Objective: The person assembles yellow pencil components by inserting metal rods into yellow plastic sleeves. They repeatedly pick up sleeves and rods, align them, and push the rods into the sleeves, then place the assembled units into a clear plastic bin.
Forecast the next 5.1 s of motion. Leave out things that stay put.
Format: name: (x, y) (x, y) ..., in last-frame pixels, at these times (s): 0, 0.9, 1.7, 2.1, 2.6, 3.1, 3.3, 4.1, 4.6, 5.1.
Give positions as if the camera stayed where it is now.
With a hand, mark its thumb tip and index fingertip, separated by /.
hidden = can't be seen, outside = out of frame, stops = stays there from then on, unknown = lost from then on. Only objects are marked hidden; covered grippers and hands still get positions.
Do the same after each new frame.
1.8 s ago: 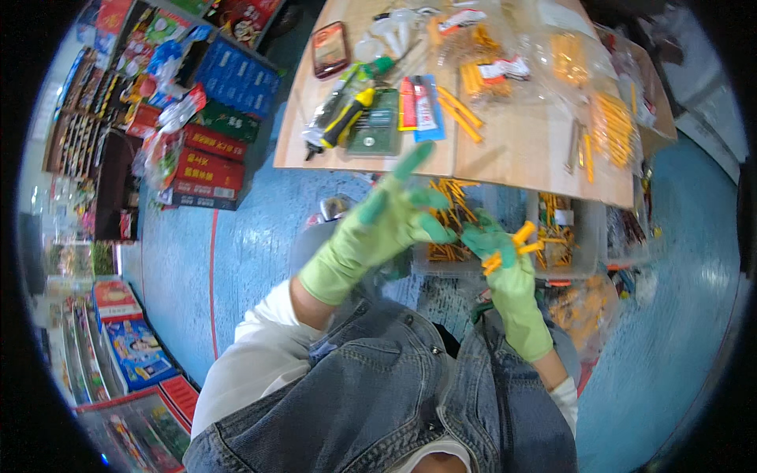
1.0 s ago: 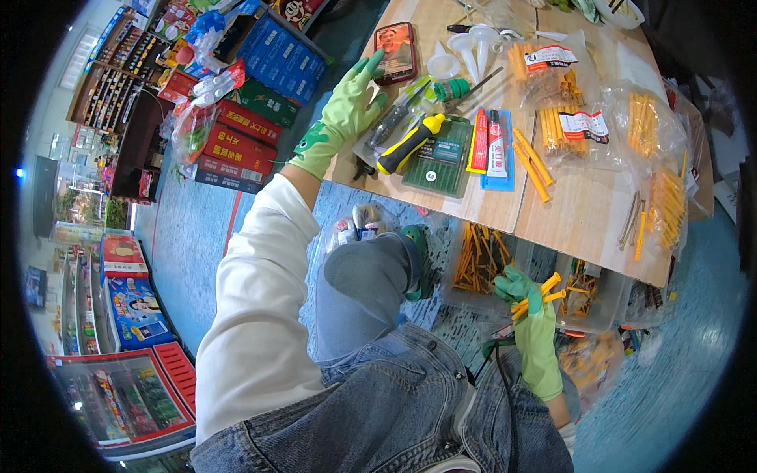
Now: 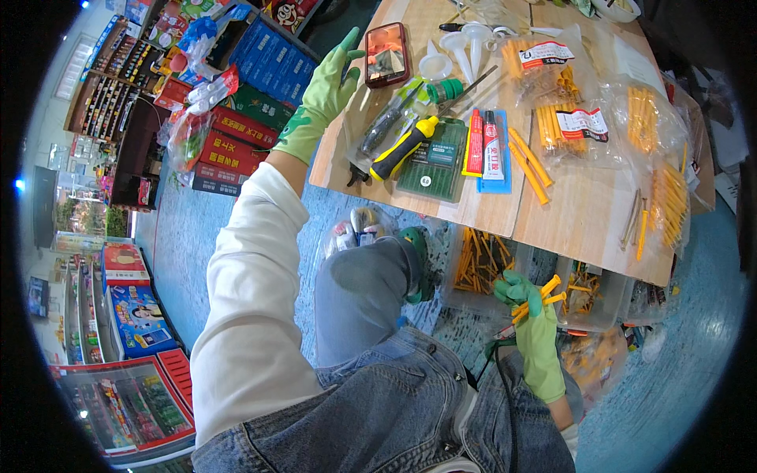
bunch of yellow plastic sleeves: (537, 299) (534, 298) (531, 291) (532, 292) (465, 333) (338, 263) (330, 256) (341, 245) (375, 265) (440, 290)
left hand: (353, 72)/(355, 32) (365, 75)/(373, 37) (392, 53)/(378, 15) (343, 4)/outside (473, 360)/(498, 324) (329, 228)/(349, 227) (301, 206)/(325, 199) (330, 221)/(351, 236) (384, 242)/(406, 248) (457, 279)/(470, 277)
right hand: (532, 289)/(513, 288) (530, 289)/(509, 288) (524, 283)/(505, 283) (528, 284)/(510, 284) (459, 345)/(453, 333) (507, 306)/(506, 292) (514, 265)/(512, 260) (462, 265)/(467, 268) (476, 263)/(478, 263) (458, 284)/(457, 278)

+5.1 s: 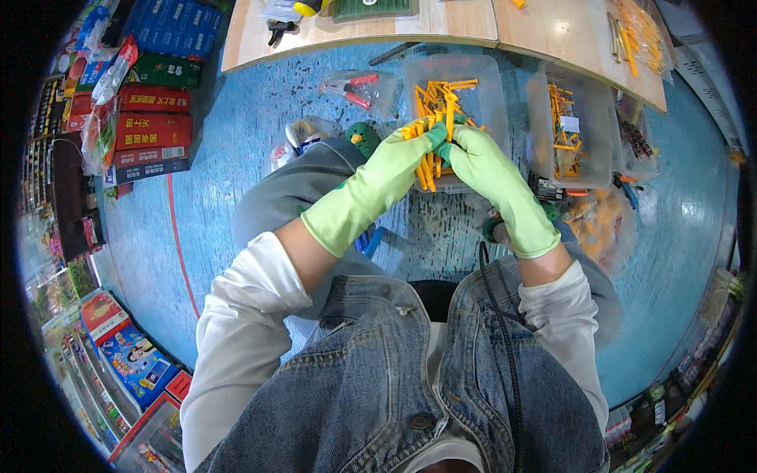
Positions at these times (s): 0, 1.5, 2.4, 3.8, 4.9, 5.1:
bunch of yellow plastic sleeves: (421, 151) (359, 112) (361, 77) (357, 110) (367, 99) (362, 94)
left hand: (440, 127)/(453, 126) (372, 98)/(383, 89) (369, 80)/(391, 81) (368, 94)/(370, 86) (366, 82)/(383, 84) (379, 80)/(383, 79)
right hand: (439, 143)/(435, 139) (471, 145)/(465, 142) (421, 162)/(428, 158) (396, 119)/(393, 115) (405, 146)/(405, 148) (412, 140)/(415, 140)

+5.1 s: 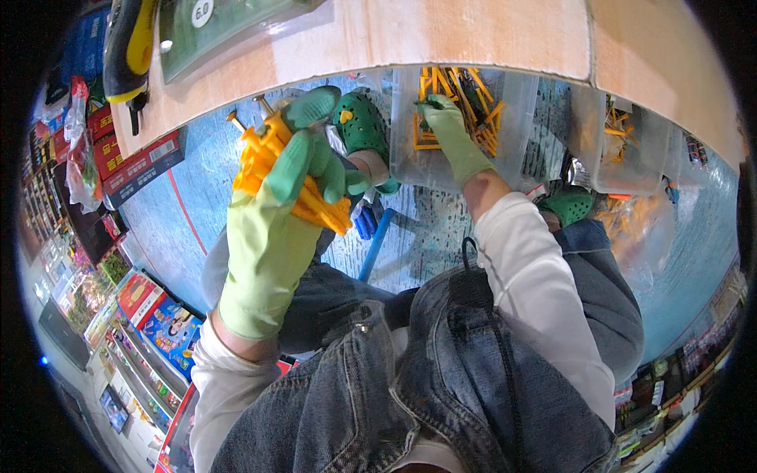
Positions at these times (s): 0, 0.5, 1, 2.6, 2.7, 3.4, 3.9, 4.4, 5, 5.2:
bunch of yellow plastic sleeves: (284, 171) (323, 178) (272, 218) (295, 211) (293, 211) (256, 234) (240, 231) (247, 243) (248, 213) (263, 197)
left hand: (302, 144)/(325, 108) (344, 152)/(363, 121) (260, 166)/(294, 192) (340, 211)/(372, 181) (338, 210)/(367, 182) (297, 247)/(316, 221) (286, 259)/(329, 246) (299, 282)/(342, 263) (297, 226)/(311, 205) (317, 186)/(315, 160)
right hand: (420, 104)/(423, 102) (398, 166)/(389, 151) (416, 106)/(420, 106) (452, 97)/(477, 87) (446, 105)/(473, 91) (411, 162)/(416, 149) (452, 116)/(446, 96) (455, 120)/(449, 104) (442, 95)/(437, 83) (433, 133)/(424, 112)

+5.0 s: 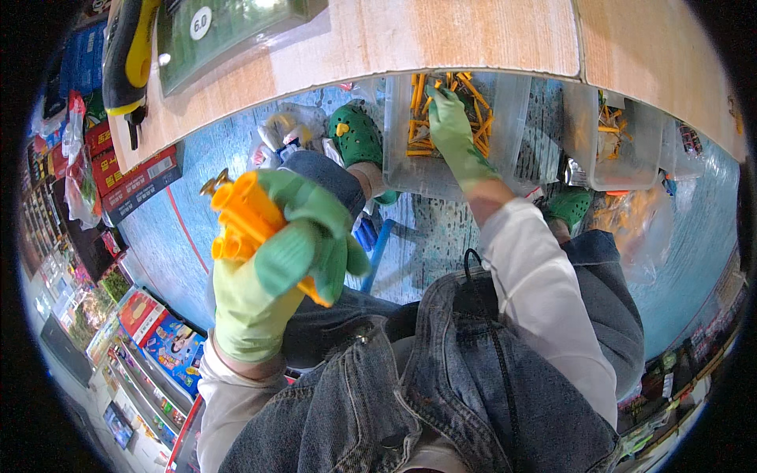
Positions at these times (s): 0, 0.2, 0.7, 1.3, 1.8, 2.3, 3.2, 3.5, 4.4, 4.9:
bunch of yellow plastic sleeves: (251, 222) (264, 208) (270, 203) (219, 240) (225, 253) (225, 255) (223, 257) (235, 256) (231, 276) (220, 277)
left hand: (300, 233)/(312, 214) (318, 195)/(315, 170) (277, 182)/(300, 134) (251, 228)/(267, 225) (246, 233)/(260, 191) (263, 254)/(277, 218) (268, 266)/(277, 224) (283, 262)/(291, 231) (283, 296)/(296, 243) (263, 307)/(263, 265)
right hand: (436, 104)/(431, 92) (429, 141)/(419, 120) (341, 215)/(322, 176) (455, 111)/(466, 92) (398, 182)/(400, 170) (399, 182)/(400, 173) (447, 167)/(447, 163) (430, 121)/(429, 104) (437, 138)/(436, 127) (447, 112)/(447, 106)

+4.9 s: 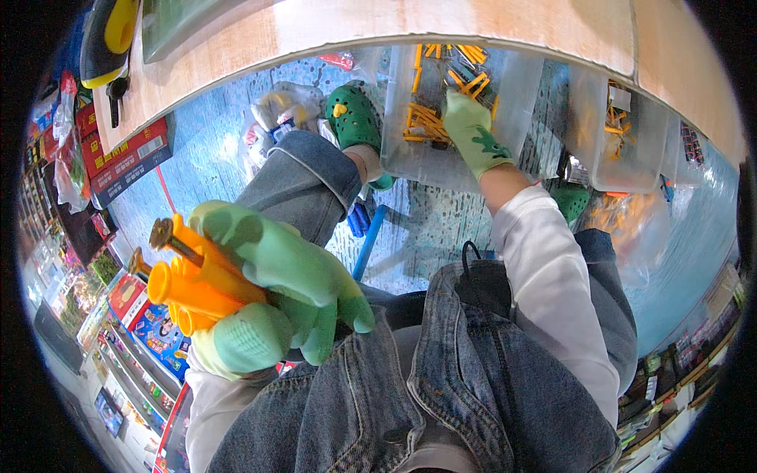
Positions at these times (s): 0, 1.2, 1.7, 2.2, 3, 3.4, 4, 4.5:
bunch of yellow plastic sleeves: (201, 281) (182, 251) (256, 228) (480, 269) (558, 254) (535, 241) (526, 241) (535, 254)
long metal rod: hidden hidden (466, 125) (535, 300) (612, 281) (616, 281) (609, 285) (609, 305)
left hand: (254, 321)/(253, 263) (211, 270)/(234, 245) (312, 241)/(354, 190) (538, 283)/(556, 250) (579, 281)/(582, 254) (558, 269)/(567, 242) (559, 274)/(569, 239) (555, 284)/(571, 252)
right hand: (449, 99)/(449, 93) (444, 91)/(447, 92) (480, 125)/(452, 119) (552, 309)/(529, 283) (634, 279)/(622, 259) (668, 283)/(635, 227) (651, 282)/(632, 238) (616, 295)/(619, 271)

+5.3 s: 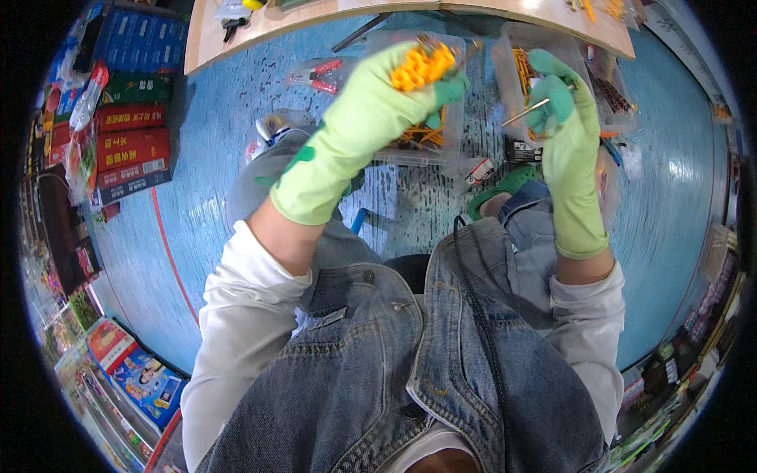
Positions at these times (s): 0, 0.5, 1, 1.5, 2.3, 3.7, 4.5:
bunch of yellow plastic sleeves: (423, 69) (232, 50) (273, 23) (279, 23) (293, 20) (297, 20) (302, 19)
long metal rod: (532, 109) (519, 37) outside outside outside outside outside
left hand: (456, 93)/(450, 73) (267, 24)/(292, 6) outside outside outside outside outside
right hand: (548, 83)/(534, 63) (502, 86)/(486, 76) (529, 1)/outside outside outside outside (520, 3)/(529, 1)

